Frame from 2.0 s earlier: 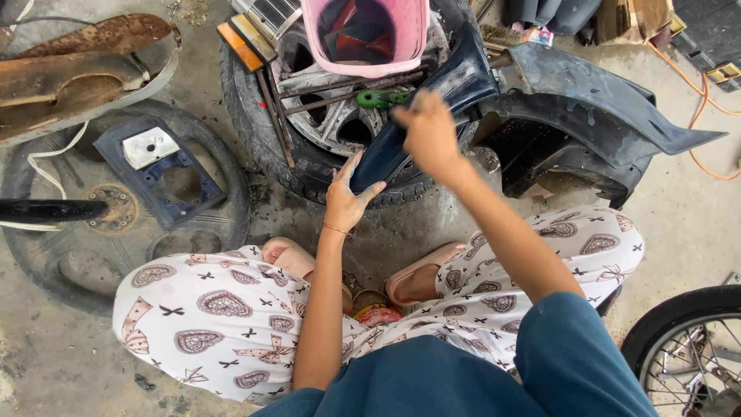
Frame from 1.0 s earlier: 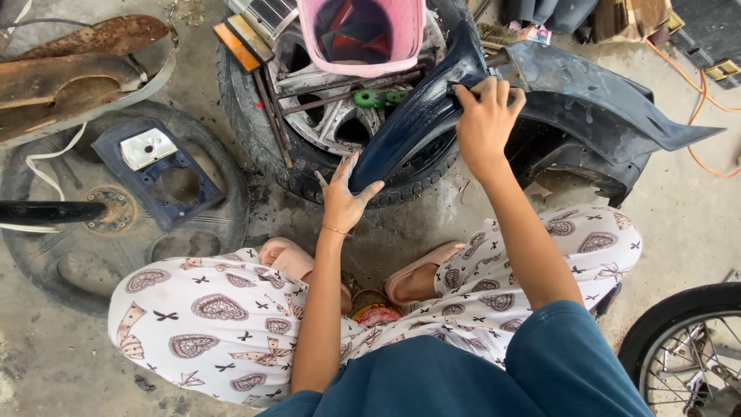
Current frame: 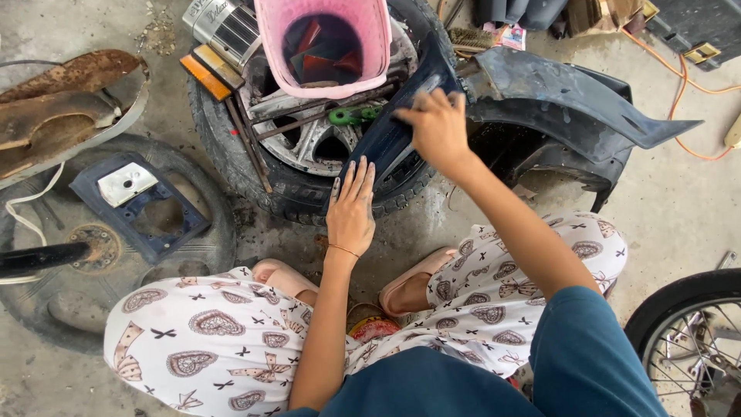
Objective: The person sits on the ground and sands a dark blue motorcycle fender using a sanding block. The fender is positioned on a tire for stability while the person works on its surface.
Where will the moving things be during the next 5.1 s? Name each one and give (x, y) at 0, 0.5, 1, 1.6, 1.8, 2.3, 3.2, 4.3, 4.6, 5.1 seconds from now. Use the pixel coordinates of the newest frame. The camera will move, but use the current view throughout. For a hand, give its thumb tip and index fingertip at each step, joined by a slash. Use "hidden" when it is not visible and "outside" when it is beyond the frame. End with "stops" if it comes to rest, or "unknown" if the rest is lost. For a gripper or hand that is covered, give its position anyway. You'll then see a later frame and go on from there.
dark reddish folded sandpaper: (429, 86) (411, 95) (425, 112) (442, 111) (439, 112) (431, 113) (362, 198) hidden hidden hidden
glossy dark blue motorcycle fender: (401, 114) (395, 124) (400, 129) (397, 129) (397, 122) stops
left hand: (369, 194)/(373, 164) (390, 197)/(360, 158) (362, 204)/(338, 161) (331, 203)/(323, 158) (306, 198)/(319, 154) (339, 182)/(319, 156) (338, 192)/(307, 169) (340, 193)/(311, 171) (337, 195)/(312, 170) (244, 202)/(294, 158)
right hand: (421, 117)/(394, 111) (430, 101)/(401, 89) (437, 113)/(421, 114) (453, 105)/(435, 107) (400, 158)/(382, 164) (446, 115)/(429, 117) (372, 200)/(356, 209) (391, 158)/(374, 166) (381, 183)/(361, 189) (382, 177)/(362, 185)

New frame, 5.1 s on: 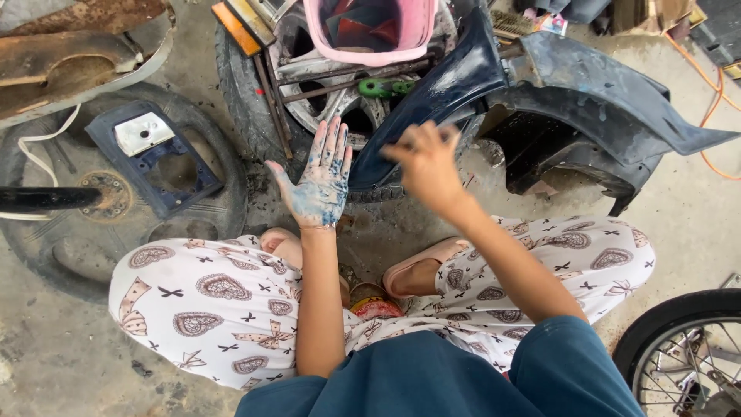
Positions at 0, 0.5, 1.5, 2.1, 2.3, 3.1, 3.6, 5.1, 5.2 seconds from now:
dark reddish folded sandpaper: hidden hidden (403, 133) hidden hidden hidden hidden (414, 117) (413, 116)
left hand: (266, 161)/(321, 121) (269, 160)/(332, 115) (295, 217)/(394, 147) (269, 151)/(329, 100) (270, 150)/(331, 101) (272, 150)/(336, 108) (264, 155)/(322, 109) (273, 141)/(346, 88) (275, 139)/(348, 87)
right hand: (410, 152)/(388, 158) (412, 148)/(393, 152) (427, 149)/(403, 142) (435, 134)/(394, 120) (428, 141)/(390, 127) (438, 119)/(403, 106) (407, 143)/(390, 145) (494, 102)/(424, 99) (491, 102)/(424, 99)

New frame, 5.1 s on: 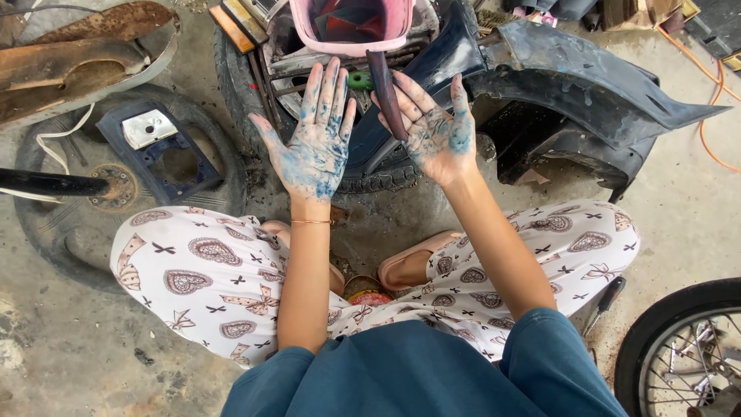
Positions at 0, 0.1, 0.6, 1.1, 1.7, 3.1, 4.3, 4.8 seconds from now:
dark reddish folded sandpaper: (386, 94) (385, 94) (362, 127) (377, 134) (383, 140) (375, 125) (385, 121) (388, 113)
glossy dark blue motorcycle fender: (419, 81) (419, 81) (419, 81) (419, 81) (419, 81) (413, 95) stops
left hand: (253, 115)/(320, 66) (255, 113)/(322, 66) (366, 119)/(355, 88) (375, 140)/(368, 128) (370, 144)/(364, 141) (378, 142)/(392, 117) (410, 152)/(397, 125) (421, 143)/(402, 115)
right hand: (458, 76)/(396, 77) (455, 76)/(396, 78) (374, 137)/(373, 105) (388, 139)/(386, 126) (383, 135)/(381, 104) (415, 98)/(423, 75) (438, 100)/(439, 64) (432, 99)/(436, 65)

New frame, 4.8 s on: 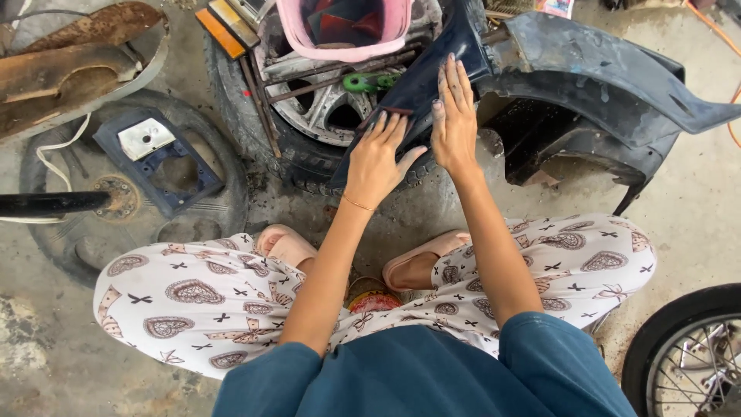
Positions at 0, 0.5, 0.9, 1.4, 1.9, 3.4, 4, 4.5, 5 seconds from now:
dark reddish folded sandpaper: (389, 117) (354, 160) (393, 115) (399, 108) (377, 134) (353, 151) (348, 160) (351, 147) (363, 117)
left hand: (425, 149)/(404, 118) (375, 183)/(371, 164) (418, 145)/(411, 118) (428, 142)/(418, 115) (409, 169)/(394, 139) (389, 177)/(367, 149) (378, 181)/(362, 160) (382, 163)/(363, 144) (393, 133)/(374, 109)
right hand: (436, 103)/(440, 65) (431, 70)/(430, 34) (422, 84)/(433, 32) (425, 82)/(436, 30) (432, 74)/(444, 23) (425, 80)/(437, 25) (423, 80)/(422, 36) (422, 79)/(430, 29) (422, 81)/(431, 30)

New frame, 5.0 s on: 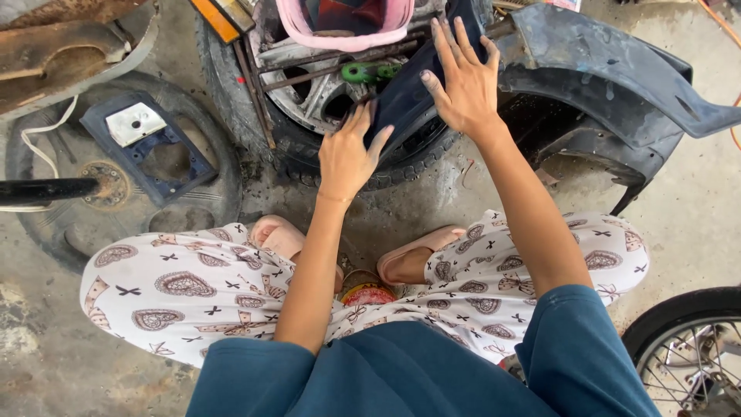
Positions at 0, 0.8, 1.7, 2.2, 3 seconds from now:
dark reddish folded sandpaper: (360, 111) (346, 163) (342, 140) (336, 148) (336, 153)
left hand: (391, 129)/(372, 103) (389, 192)/(358, 160) (390, 161)/(352, 133) (391, 171)/(343, 142) (354, 163)/(343, 145)

